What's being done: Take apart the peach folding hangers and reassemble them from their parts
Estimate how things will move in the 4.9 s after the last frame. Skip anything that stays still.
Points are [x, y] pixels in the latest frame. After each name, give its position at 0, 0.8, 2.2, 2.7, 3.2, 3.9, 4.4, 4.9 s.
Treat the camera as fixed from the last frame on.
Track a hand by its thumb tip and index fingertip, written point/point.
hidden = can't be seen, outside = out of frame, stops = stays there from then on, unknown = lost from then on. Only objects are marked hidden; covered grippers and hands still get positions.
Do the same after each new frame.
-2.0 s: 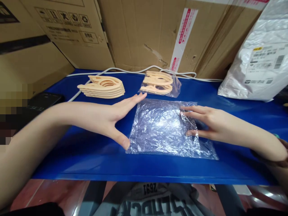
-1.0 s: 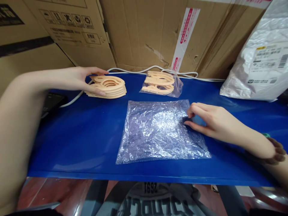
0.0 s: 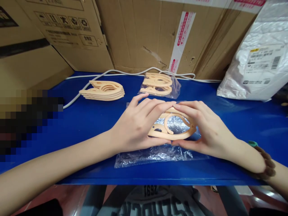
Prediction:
clear plastic bag: [160, 137] [162, 134] [168, 132] [167, 134] [167, 135] [166, 129] stops
peach folding hanger: [171, 124] [190, 119] [162, 115] [160, 115] [156, 116] [156, 114] stops
left hand: [172, 142]/[179, 105] [124, 143]/[139, 106] [152, 124]/[151, 108] [152, 125]/[152, 108] [149, 126]/[151, 109] [149, 121]/[150, 104] [147, 121]/[148, 100] [99, 102]/[105, 79]
right hand: [173, 143]/[170, 106] [195, 129]/[187, 99] [181, 118]/[178, 105] [181, 120]/[177, 105] [183, 119]/[176, 106] [182, 128]/[171, 109] [182, 128]/[170, 109] [188, 117]/[180, 102]

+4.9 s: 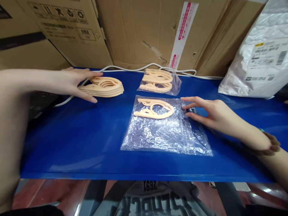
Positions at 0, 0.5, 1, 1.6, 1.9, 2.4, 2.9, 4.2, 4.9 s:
peach folding hanger: [102, 83] [110, 76] [164, 118] [164, 118] [171, 123] [212, 105] [182, 129] [158, 132] [154, 131]
left hand: [98, 98]/[104, 74] [107, 84]/[104, 66] [155, 130]/[164, 102] [156, 130]/[164, 101] [164, 138]/[170, 107] [126, 145]/[146, 101] [128, 147]/[147, 104] [144, 143]/[157, 104] [143, 143]/[156, 105]
right hand: [188, 114]/[180, 99] [190, 110]/[184, 101] [185, 125]/[199, 119] [184, 123]/[193, 119] [172, 141]/[181, 127] [212, 117]/[219, 106] [189, 142]/[188, 127] [182, 133]/[188, 126] [181, 135]/[175, 105]

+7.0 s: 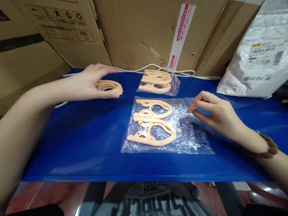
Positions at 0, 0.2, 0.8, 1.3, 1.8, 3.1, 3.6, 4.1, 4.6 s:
peach folding hanger: [104, 86] [103, 86] [135, 86] [164, 115] [164, 114] [176, 109] [217, 113] [194, 113] [185, 113]
left hand: [122, 93]/[120, 71] [106, 91]/[105, 76] [138, 101]/[135, 73] [158, 127]/[168, 98] [158, 128]/[163, 92] [160, 125]/[162, 90] [137, 100]/[139, 101] stops
right hand: [192, 110]/[188, 114] [194, 108]/[190, 111] [190, 111]/[186, 105] [188, 113]/[193, 113] [186, 115]/[198, 110] [184, 124]/[181, 98] [224, 121]/[213, 100] [202, 127]/[194, 103] [190, 127]/[185, 103]

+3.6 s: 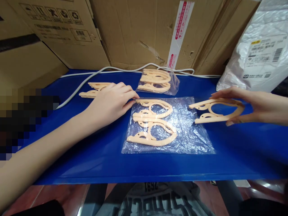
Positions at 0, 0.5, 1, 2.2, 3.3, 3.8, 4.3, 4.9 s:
peach folding hanger: [217, 111] [194, 112] [185, 112] [155, 108] stops
left hand: [136, 100]/[138, 101] [136, 102]/[137, 103] [136, 102]/[138, 103] [135, 100]/[138, 99] [134, 99]/[138, 98] [138, 99]/[137, 97] [133, 117]/[130, 111] [132, 116]/[131, 112]
right hand: [224, 119]/[212, 98] [202, 125]/[194, 102] [190, 126]/[185, 102] [172, 114]/[172, 98] [170, 113]/[171, 97] [171, 111]/[170, 98] [171, 116]/[172, 96] [174, 113]/[169, 96]

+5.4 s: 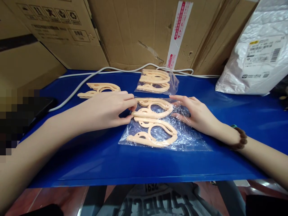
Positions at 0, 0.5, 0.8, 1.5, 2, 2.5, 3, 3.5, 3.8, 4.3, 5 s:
peach folding hanger: [100, 89] [100, 89] [100, 89] [102, 90] [107, 80] [162, 110] [176, 124] [214, 111] [201, 120] [181, 129] [163, 130]
left hand: [132, 115]/[131, 113] [130, 129]/[118, 121] [126, 110]/[122, 97] [94, 98]/[100, 82] [104, 87]/[101, 73] [152, 126]/[156, 97] [163, 137]/[174, 107] [150, 116]/[148, 97] [149, 118]/[149, 95] [136, 146]/[151, 99] [131, 140]/[146, 99]
right hand: [174, 112]/[169, 98] [174, 119]/[169, 95] [176, 125]/[171, 94] [179, 118]/[172, 95] [185, 115]/[169, 101] [179, 128]/[183, 98] [177, 138]/[171, 108] [213, 120]/[205, 101] [206, 130]/[192, 107] [188, 138]/[175, 112] [180, 143]/[169, 106]

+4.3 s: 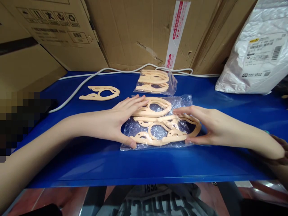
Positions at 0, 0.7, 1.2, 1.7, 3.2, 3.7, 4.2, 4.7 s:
peach folding hanger: [179, 129] [161, 130] [156, 131] [152, 130] [148, 130] stops
peach folding hanger: [100, 92] [100, 92] [100, 92] [100, 92] [100, 92] [111, 93] [109, 91] [129, 82]
left hand: [135, 147]/[149, 100] [129, 140]/[144, 99] [131, 149]/[145, 100] [130, 148]/[145, 101] [106, 103]/[97, 77] [113, 95]/[106, 86] [123, 98]/[111, 83] [131, 97]/[124, 63]
right hand: [186, 138]/[173, 112] [178, 144]/[167, 106] [177, 142]/[165, 112] [175, 139]/[164, 115] [173, 136]/[163, 118] [184, 112]/[176, 98] [184, 111]/[177, 102] [193, 108]/[185, 100]

